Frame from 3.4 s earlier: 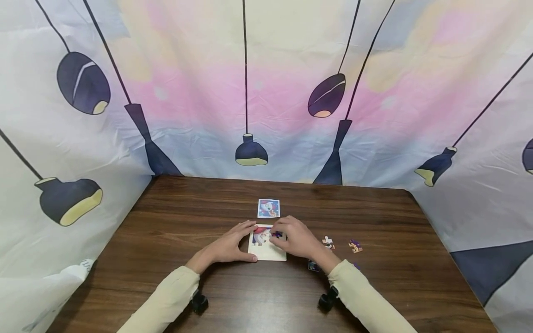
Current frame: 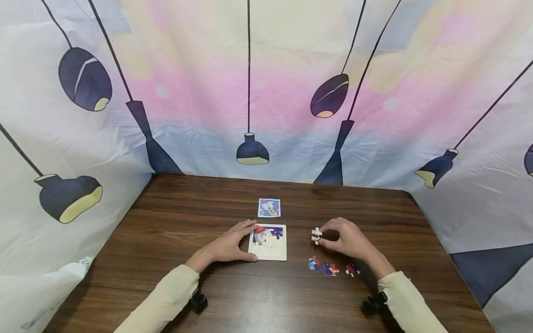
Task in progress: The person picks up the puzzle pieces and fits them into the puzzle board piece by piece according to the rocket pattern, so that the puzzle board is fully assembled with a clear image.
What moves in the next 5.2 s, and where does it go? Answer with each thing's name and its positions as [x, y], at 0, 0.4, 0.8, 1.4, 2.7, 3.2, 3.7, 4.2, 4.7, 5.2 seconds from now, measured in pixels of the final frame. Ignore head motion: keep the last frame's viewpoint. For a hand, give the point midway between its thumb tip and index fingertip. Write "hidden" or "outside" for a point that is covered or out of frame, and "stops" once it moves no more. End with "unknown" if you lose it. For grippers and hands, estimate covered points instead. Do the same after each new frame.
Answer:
white puzzle piece: [316, 235] [302, 234] [290, 234] [275, 238] [268, 238] stops
right hand: [313, 238] [298, 237] [287, 238] [270, 242] [262, 242] [262, 242] [274, 238] [302, 237] [324, 244] [340, 258]

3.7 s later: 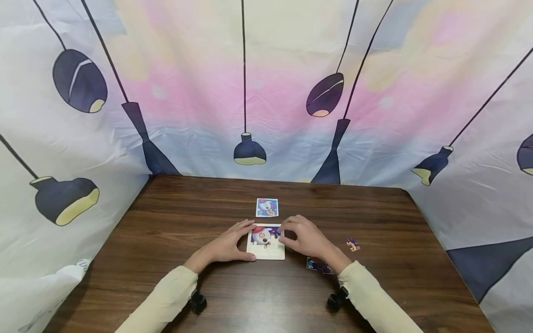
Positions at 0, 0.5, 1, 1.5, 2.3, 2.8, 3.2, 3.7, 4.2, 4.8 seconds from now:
red and purple puzzle piece: [350, 267] [350, 267] [350, 267] [350, 267] [351, 266] [349, 264] [348, 264] [343, 255] [320, 243] [297, 239]
right hand: [272, 237] [300, 236] [322, 243] [337, 256] [347, 266] [347, 268] [346, 269] [341, 259] [318, 247] [294, 242]

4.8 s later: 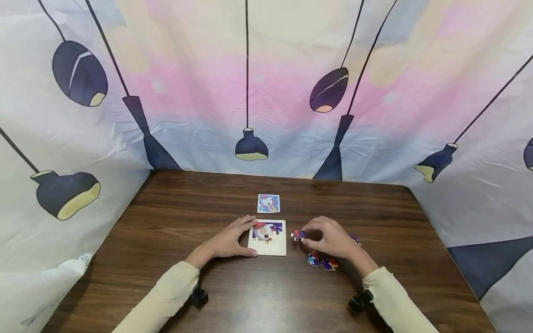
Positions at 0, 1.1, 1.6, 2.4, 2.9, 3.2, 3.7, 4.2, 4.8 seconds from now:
red and purple puzzle piece: [299, 235] [281, 232] [278, 234] stops
right hand: [296, 238] [276, 236] [273, 237] [271, 238] [269, 236] [267, 237] [281, 231] [316, 231] [348, 235]

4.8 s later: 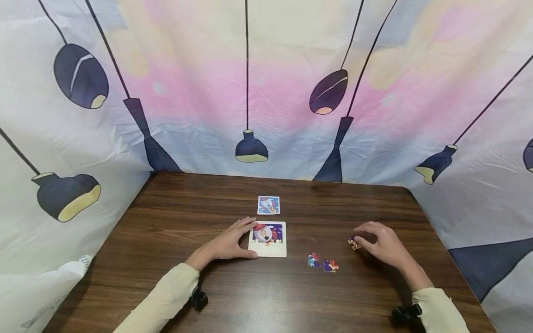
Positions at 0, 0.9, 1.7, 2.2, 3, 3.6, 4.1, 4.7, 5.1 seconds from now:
yellow and purple puzzle piece: [354, 243] [354, 243] [354, 241] [341, 235] [304, 230] [283, 237] [278, 245] stops
right hand: [348, 236] [351, 243] [351, 244] [337, 237] [299, 234] [279, 241] [273, 249] stops

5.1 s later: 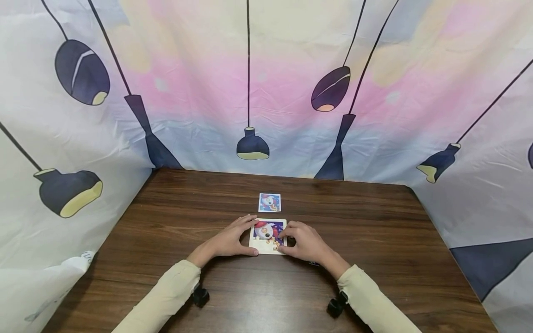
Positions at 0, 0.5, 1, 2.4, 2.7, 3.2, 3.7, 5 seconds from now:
indigo and orange puzzle piece: [330, 264] [330, 264] [330, 264] [330, 264] [331, 263] [332, 263] [322, 245] [275, 241]
right hand: [271, 246] [271, 247] [282, 240] [326, 264] [325, 265] [326, 266] [317, 249] [269, 246]

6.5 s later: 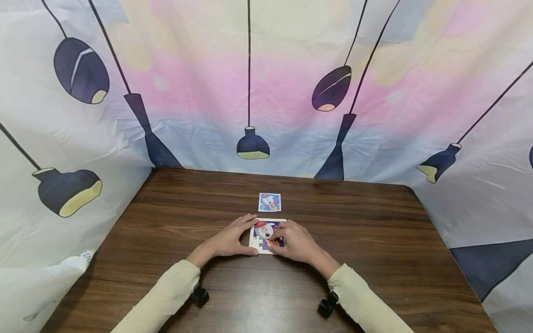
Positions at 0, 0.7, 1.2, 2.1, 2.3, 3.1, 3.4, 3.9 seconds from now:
light blue and red puzzle piece: [314, 258] [314, 258] [314, 258] [314, 258] [315, 257] [312, 253] [301, 245] [274, 242]
right hand: [263, 247] [264, 247] [285, 243] [311, 259] [311, 261] [308, 257] [298, 248] [270, 244]

